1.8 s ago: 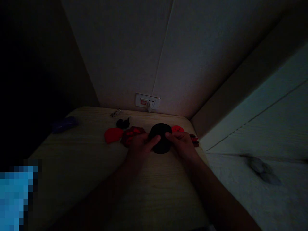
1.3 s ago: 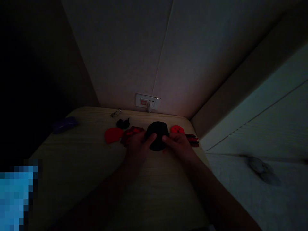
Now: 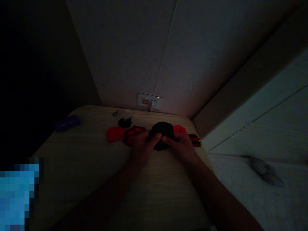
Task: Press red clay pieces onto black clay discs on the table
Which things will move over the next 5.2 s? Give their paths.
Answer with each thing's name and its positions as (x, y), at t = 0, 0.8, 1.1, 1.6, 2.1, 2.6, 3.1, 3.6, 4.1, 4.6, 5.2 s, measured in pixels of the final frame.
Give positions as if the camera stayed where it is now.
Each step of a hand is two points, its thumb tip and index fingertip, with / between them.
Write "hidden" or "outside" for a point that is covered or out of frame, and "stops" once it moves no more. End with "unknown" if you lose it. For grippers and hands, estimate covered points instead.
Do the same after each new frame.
left hand: (161, 134)/(160, 139) (164, 136)/(163, 139) (162, 135)/(162, 138) (160, 132)/(160, 134) (156, 129)/(155, 131) (161, 134)/(159, 131) (163, 137)/(160, 133) (163, 136)/(162, 136) (160, 133)/(158, 135) (161, 133)/(160, 135) (154, 128)/(154, 131)
right hand: (162, 138)/(163, 141) (162, 139)/(163, 139) (162, 139)/(163, 138) (164, 136)/(164, 136) (167, 133)/(168, 142) (171, 130)/(168, 138) (164, 135)/(163, 138) (164, 136)/(163, 139) (162, 137)/(161, 139) (166, 134)/(163, 141) (167, 133)/(165, 138)

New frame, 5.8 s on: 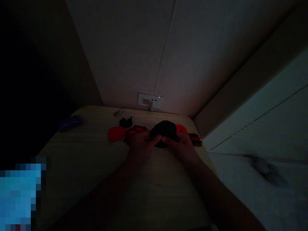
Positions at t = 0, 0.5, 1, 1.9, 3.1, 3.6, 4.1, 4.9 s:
left hand: (163, 135)/(162, 134) (163, 136)/(162, 138) (161, 132)/(161, 135) (155, 127)/(155, 130) (164, 135)/(163, 136) (162, 132)/(161, 135) (159, 130)/(158, 131) (160, 129)/(158, 127)
right hand: (162, 138)/(163, 139) (163, 137)/(164, 138) (164, 136)/(164, 139) (170, 131)/(168, 136) (165, 136)/(165, 139) (167, 133)/(168, 140) (168, 132)/(169, 141) (165, 134)/(169, 141)

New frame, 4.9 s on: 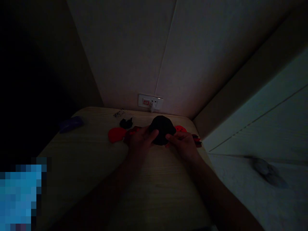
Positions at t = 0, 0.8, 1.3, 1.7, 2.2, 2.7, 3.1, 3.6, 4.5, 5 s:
left hand: (160, 130)/(158, 128) (163, 137)/(160, 135) (162, 137)/(159, 136) (163, 137)/(159, 135) (163, 137)/(159, 137) (159, 131)/(156, 134) (158, 130)/(155, 132) (164, 138)/(160, 133) (160, 132)/(159, 131) (162, 134)/(160, 132)
right hand: (165, 135)/(169, 142) (162, 140)/(163, 141) (162, 139)/(162, 142) (162, 139)/(162, 141) (163, 137)/(163, 143) (166, 134)/(166, 141) (169, 132)/(167, 141) (163, 139)/(164, 142) (166, 134)/(166, 143) (168, 133)/(168, 142)

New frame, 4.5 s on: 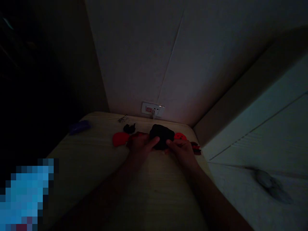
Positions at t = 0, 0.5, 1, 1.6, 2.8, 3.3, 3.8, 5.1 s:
left hand: (161, 138)/(160, 137) (163, 140)/(161, 138) (166, 144)/(162, 143) (166, 144)/(163, 141) (161, 137)/(159, 139) (165, 142)/(162, 139) (166, 145)/(164, 140) (163, 139)/(161, 141)
right hand: (167, 140)/(166, 149) (169, 139)/(168, 148) (162, 145)/(163, 149) (164, 143)/(164, 147) (169, 139)/(168, 146) (168, 141)/(168, 145) (164, 144)/(164, 146) (167, 141)/(168, 149)

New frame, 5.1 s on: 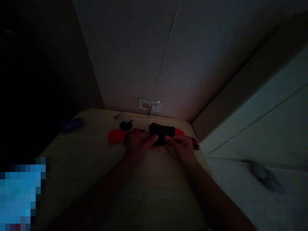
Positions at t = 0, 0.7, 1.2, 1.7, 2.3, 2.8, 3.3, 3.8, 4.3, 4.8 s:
left hand: (161, 135)/(159, 138) (159, 135)/(155, 137) (161, 138)/(156, 132) (163, 141)/(161, 143) (163, 140)/(161, 140) (161, 136)/(159, 138) (159, 135)/(156, 135) (163, 141)/(160, 137) stops

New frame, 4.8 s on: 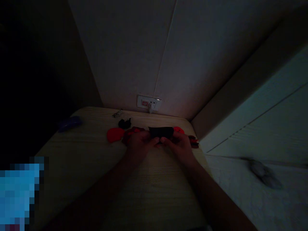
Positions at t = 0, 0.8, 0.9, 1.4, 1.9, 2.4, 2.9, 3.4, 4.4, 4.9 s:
left hand: (163, 139)/(160, 137) (159, 134)/(157, 135) (158, 133)/(156, 133) (159, 133)/(157, 132) (162, 139)/(160, 136) (160, 138)/(159, 141) (161, 139)/(159, 142) (161, 139)/(159, 144) (160, 135)/(158, 137) (158, 132)/(157, 133)

